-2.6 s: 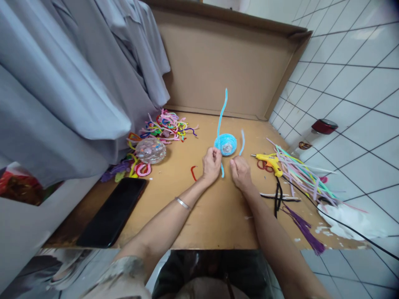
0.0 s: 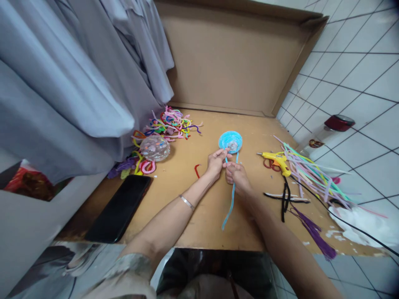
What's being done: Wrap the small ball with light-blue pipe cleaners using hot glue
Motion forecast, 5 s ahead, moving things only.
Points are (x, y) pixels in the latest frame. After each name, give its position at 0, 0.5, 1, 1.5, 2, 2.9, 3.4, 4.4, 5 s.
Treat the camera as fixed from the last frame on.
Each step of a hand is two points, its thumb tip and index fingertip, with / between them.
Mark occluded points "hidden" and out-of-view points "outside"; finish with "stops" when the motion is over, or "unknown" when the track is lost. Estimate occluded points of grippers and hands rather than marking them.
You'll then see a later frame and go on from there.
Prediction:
light-blue pipe cleaner: (234, 187) (231, 189) (230, 188) (229, 189) (230, 190) (228, 192) (227, 189) (207, 172) (221, 154)
left hand: (229, 150)/(230, 151) (221, 147)/(222, 149) (217, 146)/(218, 148) (212, 146)/(216, 147) (219, 147)/(223, 148) (220, 145)/(222, 149) (214, 143)/(216, 146) (200, 135)/(203, 137) (210, 135)/(216, 143)
right hand: (224, 161)/(224, 166) (222, 163)/(223, 168) (221, 163)/(222, 168) (221, 165)/(221, 170) (222, 166)/(221, 169) (219, 167)/(219, 171) (218, 167)/(218, 172) (209, 179)/(206, 187) (223, 162)/(221, 168)

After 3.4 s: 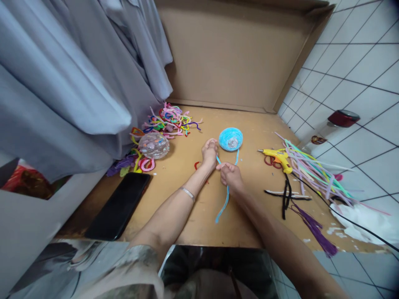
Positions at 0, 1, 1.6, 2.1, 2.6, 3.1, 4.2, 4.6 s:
light-blue pipe cleaner: (227, 186) (207, 169) (221, 151) (214, 142) (207, 137) (206, 139) (222, 136) (222, 136)
left hand: (214, 140)/(215, 143) (200, 132)/(203, 134) (210, 131)/(216, 140) (217, 142)/(218, 152) (213, 135)/(214, 147) (211, 134)/(212, 144) (231, 148)/(228, 158) (230, 145)/(228, 156)
right hand: (218, 164)/(218, 169) (209, 176)/(206, 184) (223, 159)/(221, 165) (220, 164)/(218, 167) (214, 171)/(211, 174) (214, 168)/(216, 175) (227, 163)/(227, 167) (226, 160)/(226, 165)

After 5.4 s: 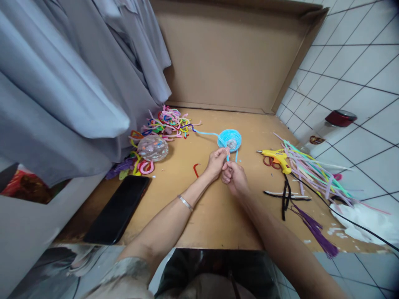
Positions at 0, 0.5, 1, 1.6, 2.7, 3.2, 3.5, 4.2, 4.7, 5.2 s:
light-blue pipe cleaner: (220, 139) (220, 138) (209, 160) (225, 187) (233, 176) (236, 183) (236, 184) (235, 187) (236, 188) (243, 191)
small ball wrapped in light-blue pipe cleaners: (230, 140) (230, 140) (230, 140) (230, 140) hidden (229, 152) (229, 153) (225, 154) (225, 154) (228, 155)
left hand: (230, 147)/(227, 158) (232, 148)/(228, 158) (217, 138)/(216, 146) (244, 162)/(238, 172) unknown
right hand: (226, 164)/(226, 169) (227, 158)/(226, 169) (200, 185)/(207, 198) (239, 150)/(236, 153) (242, 140)/(236, 140) (243, 145)/(236, 145) unknown

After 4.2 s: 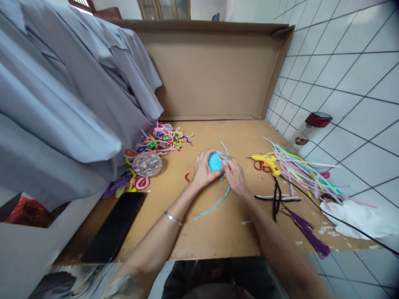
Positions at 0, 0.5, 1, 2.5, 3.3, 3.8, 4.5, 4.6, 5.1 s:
light-blue pipe cleaner: (226, 194) (227, 194) (234, 197) (240, 203) (235, 203) (235, 204) (235, 206) (233, 205) (236, 207)
left hand: (221, 169)/(216, 152) (222, 170)/(219, 151) (224, 171)/(223, 158) (223, 159)/(224, 158) (216, 155)/(217, 155) (219, 157)/(220, 160) stops
right hand: (224, 161)/(218, 156) (224, 161)/(219, 155) (229, 157)/(223, 165) (228, 166)/(227, 169) (225, 163)/(224, 169) stops

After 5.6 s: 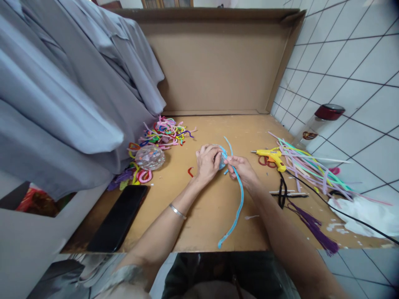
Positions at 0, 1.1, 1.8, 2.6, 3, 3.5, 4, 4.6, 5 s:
light-blue pipe cleaner: (242, 202) (241, 199) (221, 205) (221, 208) (221, 210) (233, 207) (223, 165) (229, 148) (228, 146)
left hand: (220, 153)/(223, 154) (226, 163)/(219, 145) (225, 162)/(220, 149) (222, 163)/(222, 153) (219, 154)/(219, 154) (213, 151)/(210, 147) stops
right hand: (225, 157)/(225, 164) (233, 155)/(234, 158) (228, 160)/(226, 163) (227, 162)/(224, 166) (224, 163)/(223, 167) (222, 167)/(219, 163) (225, 167)/(221, 167) (223, 164)/(219, 167) (228, 164)/(222, 166)

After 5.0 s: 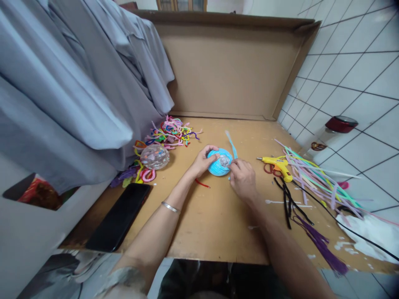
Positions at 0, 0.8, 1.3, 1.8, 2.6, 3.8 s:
light-blue pipe cleaner: (234, 151) (215, 217) (232, 218) (218, 212) (218, 213) (215, 200)
small ball wrapped in light-blue pipe cleaners: (220, 162) (222, 165) (222, 164) (222, 164) (223, 165) (233, 157)
left hand: (218, 156)/(216, 152) (225, 160)/(223, 154) (224, 156)/(224, 155) (221, 162)/(222, 156) (224, 162)/(222, 156) (229, 164)/(229, 157)
right hand: (233, 170)/(227, 171) (233, 173)/(231, 179) (227, 165)/(229, 164) (227, 166)/(227, 164) (229, 168)/(227, 171) (236, 163)/(236, 164)

